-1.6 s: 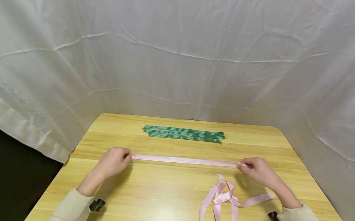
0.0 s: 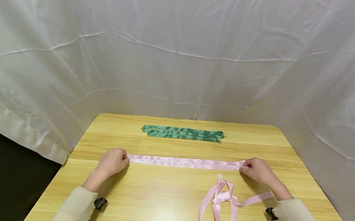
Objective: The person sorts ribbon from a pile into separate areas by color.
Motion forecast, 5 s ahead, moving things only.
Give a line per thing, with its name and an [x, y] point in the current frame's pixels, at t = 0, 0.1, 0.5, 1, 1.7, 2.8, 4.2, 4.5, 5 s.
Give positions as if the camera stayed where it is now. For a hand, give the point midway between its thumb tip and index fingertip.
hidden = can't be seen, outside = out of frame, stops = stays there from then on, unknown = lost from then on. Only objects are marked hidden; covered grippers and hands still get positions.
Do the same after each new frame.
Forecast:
pink satin ribbon: [205, 203] [205, 203] [205, 203] [205, 203] [205, 203] [202, 209] [186, 176] [183, 172] [181, 167]
left hand: [127, 161] [127, 161] [128, 162] [126, 159] [146, 152] [196, 209] [167, 176] [154, 169] [140, 163]
right hand: [242, 170] [243, 170] [244, 170] [247, 169] [237, 164] [203, 207] [213, 182] [218, 180] [225, 175]

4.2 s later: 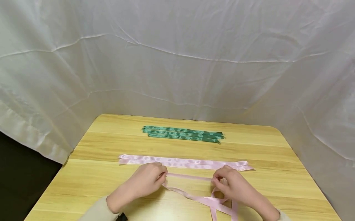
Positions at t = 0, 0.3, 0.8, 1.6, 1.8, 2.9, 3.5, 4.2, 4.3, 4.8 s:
pink satin ribbon: [186, 176] [183, 172] [181, 167] [182, 164] [182, 163] [184, 169] stops
left hand: [167, 176] [154, 169] [140, 163] [124, 160] [122, 160] [117, 167] [120, 167] [119, 165] [119, 162] [138, 155]
right hand: [213, 182] [218, 180] [225, 175] [241, 170] [244, 170] [246, 174] [247, 176] [247, 174] [248, 171] [237, 170]

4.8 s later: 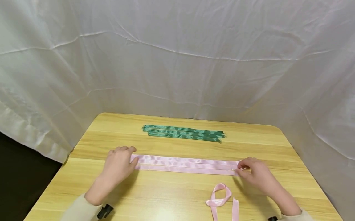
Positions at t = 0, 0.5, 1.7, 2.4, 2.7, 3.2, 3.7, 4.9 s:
pink satin ribbon: [220, 202] [220, 202] [206, 198] [203, 192] [201, 178] [199, 176] [192, 170] [184, 168]
left hand: [138, 155] [172, 162] [203, 186] [198, 185] [195, 181] [190, 177] [167, 169] [132, 166]
right hand: [238, 170] [222, 181] [205, 184] [205, 182] [209, 179] [211, 177] [217, 175] [234, 173]

